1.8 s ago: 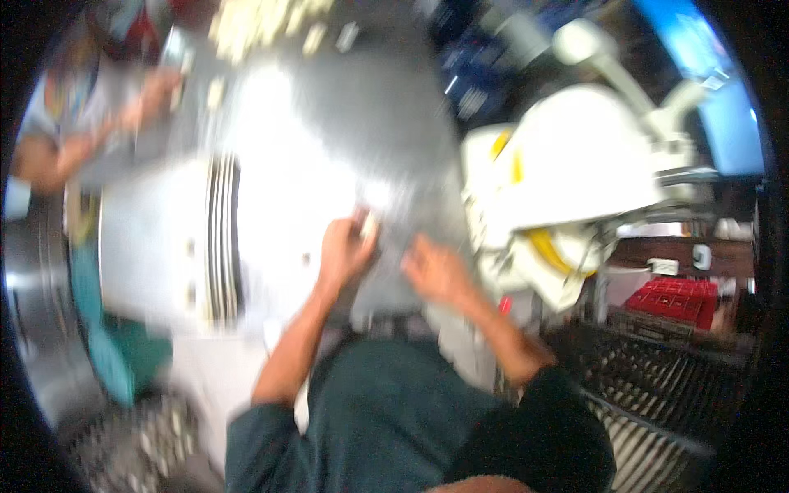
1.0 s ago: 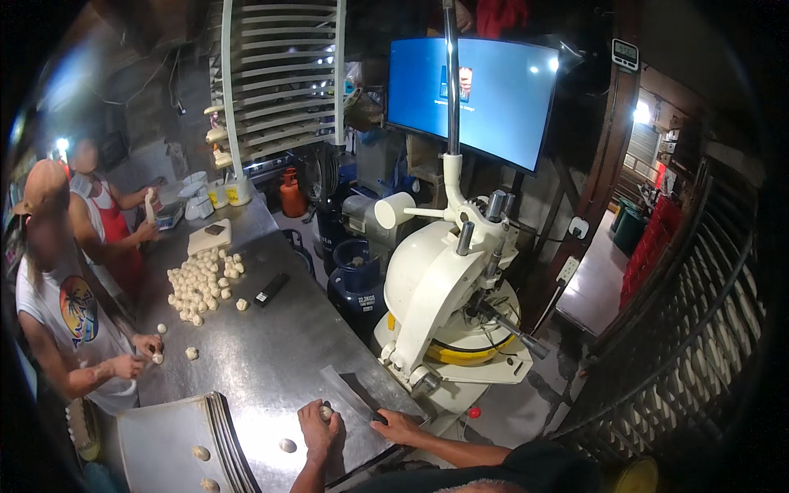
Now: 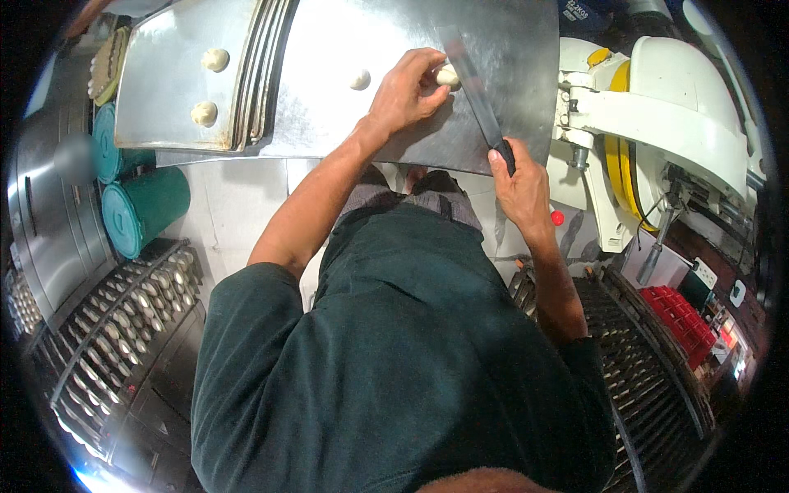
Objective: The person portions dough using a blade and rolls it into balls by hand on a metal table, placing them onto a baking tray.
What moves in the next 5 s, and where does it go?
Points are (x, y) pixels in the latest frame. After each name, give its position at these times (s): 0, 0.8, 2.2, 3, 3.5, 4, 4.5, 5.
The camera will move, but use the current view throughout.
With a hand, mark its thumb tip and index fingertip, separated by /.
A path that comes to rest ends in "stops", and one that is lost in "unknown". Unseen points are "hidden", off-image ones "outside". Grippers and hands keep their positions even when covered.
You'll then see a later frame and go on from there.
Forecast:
black-handled cleaver knife: (478, 101) (473, 96) (464, 36) (464, 36) (464, 36) (461, 50) (470, 6) (485, 2)
small dough ball: (448, 76) (448, 76) (296, 88) (239, 5) stops
small dough ball: (357, 79) (357, 79) (357, 79) (302, 46) (266, 30) (235, 17) (209, 9) (209, 9)
small dough ball: outside outside outside outside outside outside outside (426, 53)
small dough ball: hidden hidden hidden outside outside outside outside (446, 53)
left hand: (448, 88)/(440, 59) (450, 85)/(440, 52) (313, 90)/(287, 67) (254, 14)/outside (182, 31)/(170, 23) outside outside (423, 77)/(419, 51)
right hand: (491, 154)/(502, 142) (489, 144)/(498, 134) (400, 92)/(398, 54) (321, 64)/(323, 43) (216, 11)/outside (479, 83)/(504, 74) (495, 41)/(513, 34) (425, 59)/(435, 40)

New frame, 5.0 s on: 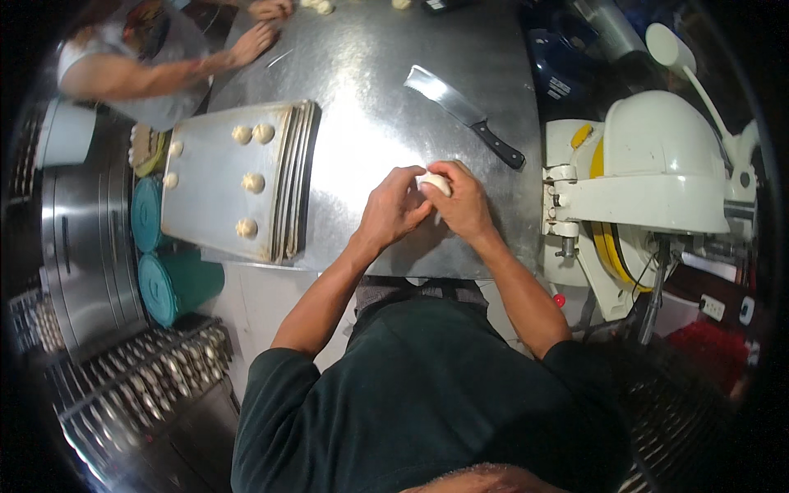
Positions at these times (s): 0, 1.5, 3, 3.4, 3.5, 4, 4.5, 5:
small dough ball: (425, 182) hidden hidden hidden hidden hidden hidden (391, 208)
small dough ball: (439, 185) hidden hidden hidden hidden hidden hidden (454, 214)
left hand: (425, 204)/(419, 180) (390, 176)/(389, 163) (371, 202)/(372, 184) (386, 199)/(386, 179) (365, 208)/(367, 187) (359, 207)/(357, 194) (380, 195)/(379, 176) (395, 224)/(387, 187)
right hand: (424, 189)/(432, 167) (450, 180)/(448, 168) (466, 218)/(462, 210) (447, 221)/(445, 214) (473, 234)/(470, 227) (441, 235)/(442, 231) (448, 214)/(445, 205) (493, 135)/(500, 106)

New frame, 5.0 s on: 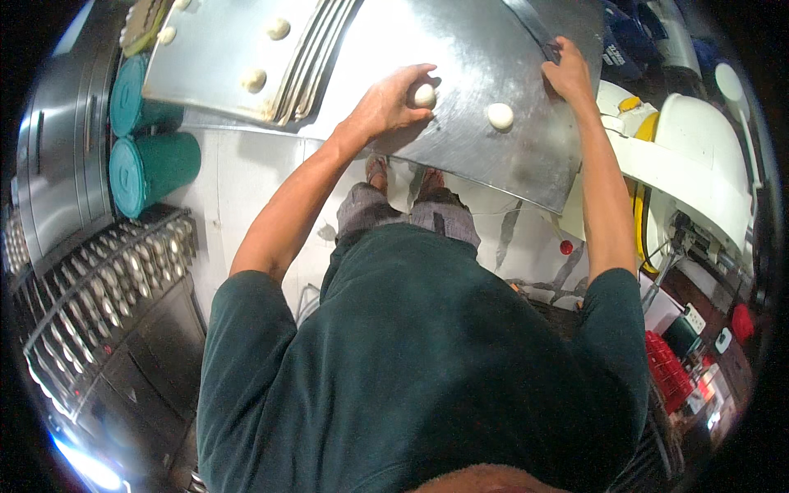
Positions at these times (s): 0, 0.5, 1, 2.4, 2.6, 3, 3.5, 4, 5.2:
black-handled cleaver knife: (535, 27) (446, 115) (431, 103) (445, 142) (443, 142) (461, 134) (514, 135) (521, 159) (512, 137)
small dough ball: (423, 94) (422, 95) (419, 96) (420, 105) (420, 105) (419, 105) stops
left hand: (427, 109)/(427, 68) (426, 105)/(413, 86) (424, 105)/(415, 84) (429, 119)/(414, 93) (424, 118)/(413, 94) (431, 116)/(419, 87) (493, 124)/(489, 103) (492, 133)/(485, 100) (488, 139)/(484, 111)
right hand: (546, 58)/(560, 36) (465, 172)/(477, 163) (451, 150)/(463, 144) (469, 196)/(479, 191) (468, 195)/(477, 192) (481, 185)/(491, 180) (519, 181)/(528, 174) (523, 211)/(530, 205) (516, 182)/(525, 174)

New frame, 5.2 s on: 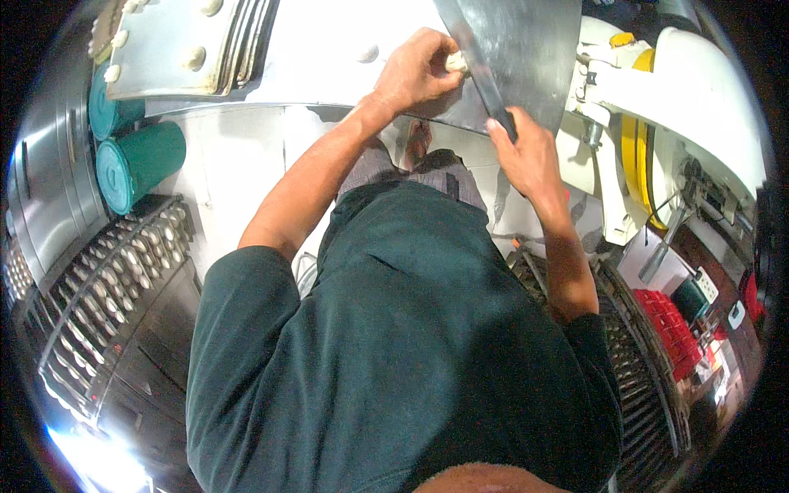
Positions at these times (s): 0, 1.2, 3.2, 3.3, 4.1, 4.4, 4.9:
black-handled cleaver knife: (478, 68) outside outside outside outside stops
small dough ball: (366, 51) (185, 14) stops
small dough ball: (456, 62) (181, 57) (173, 57) stops
small dough ball: hidden hidden outside outside (351, 1) (387, 39) (358, 56)
left hand: (457, 77)/(450, 47) (199, 56)/(184, 40) outside outside (365, 12)/outside (381, 45)/(373, 0) (358, 72)/(359, 23)
right hand: (491, 122)/(503, 114) (192, 20)/outside (519, 11)/(539, 3) (515, 7)/outside outside (402, 24)/(411, 6) (414, 46)/(417, 35)

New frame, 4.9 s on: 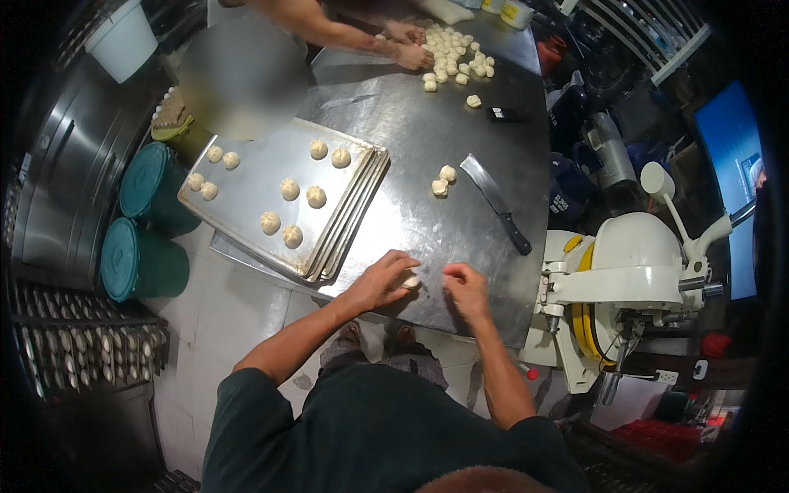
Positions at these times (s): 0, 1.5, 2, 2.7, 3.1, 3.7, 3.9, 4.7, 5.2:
left hand: (405, 292)/(416, 258) (411, 262)/(413, 252) (431, 243)/(431, 236) (411, 264)/(413, 248) (420, 245)/(425, 232) (424, 243)/(429, 226) (403, 259)/(408, 244) (405, 248)/(408, 233) (422, 253)/(422, 233)
right hand: (443, 278)/(444, 268) (454, 280)/(456, 270) (465, 252)/(464, 244) (464, 291)/(461, 283) (465, 255)/(464, 244) (456, 247)/(455, 236) (465, 287)/(463, 278) (466, 261)/(465, 255) (464, 267)/(466, 257)

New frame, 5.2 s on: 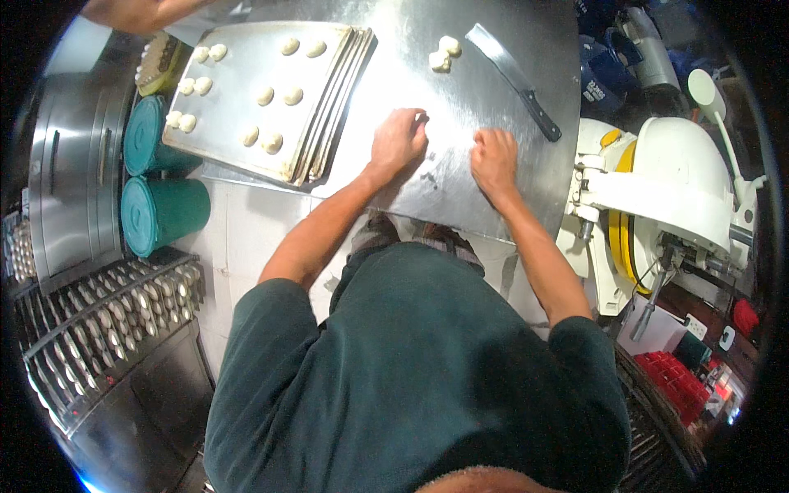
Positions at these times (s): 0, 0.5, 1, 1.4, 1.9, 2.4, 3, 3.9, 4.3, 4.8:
black-handled cleaver knife: (515, 80) (523, 88) (442, 172) (439, 171) (448, 184) (433, 165) (443, 188) (471, 193) (513, 203) (518, 201)
left hand: (425, 139)/(422, 118) (428, 170)/(422, 135) (426, 164)/(417, 147) (425, 165)/(417, 148) (425, 171)/(413, 144) (424, 169)/(414, 148) (423, 169)/(412, 144) (429, 173)/(418, 144) (488, 175)/(484, 157) (483, 181)/(482, 150)
right hand: (477, 154)/(478, 142) (527, 122)/(537, 110) (461, 223)/(472, 216) (461, 220)/(471, 213) (470, 234)/(480, 229) (455, 213)/(467, 208) (467, 236)/(478, 232) (490, 241)/(499, 236) (519, 248)/(527, 245) (520, 250)/(528, 247)

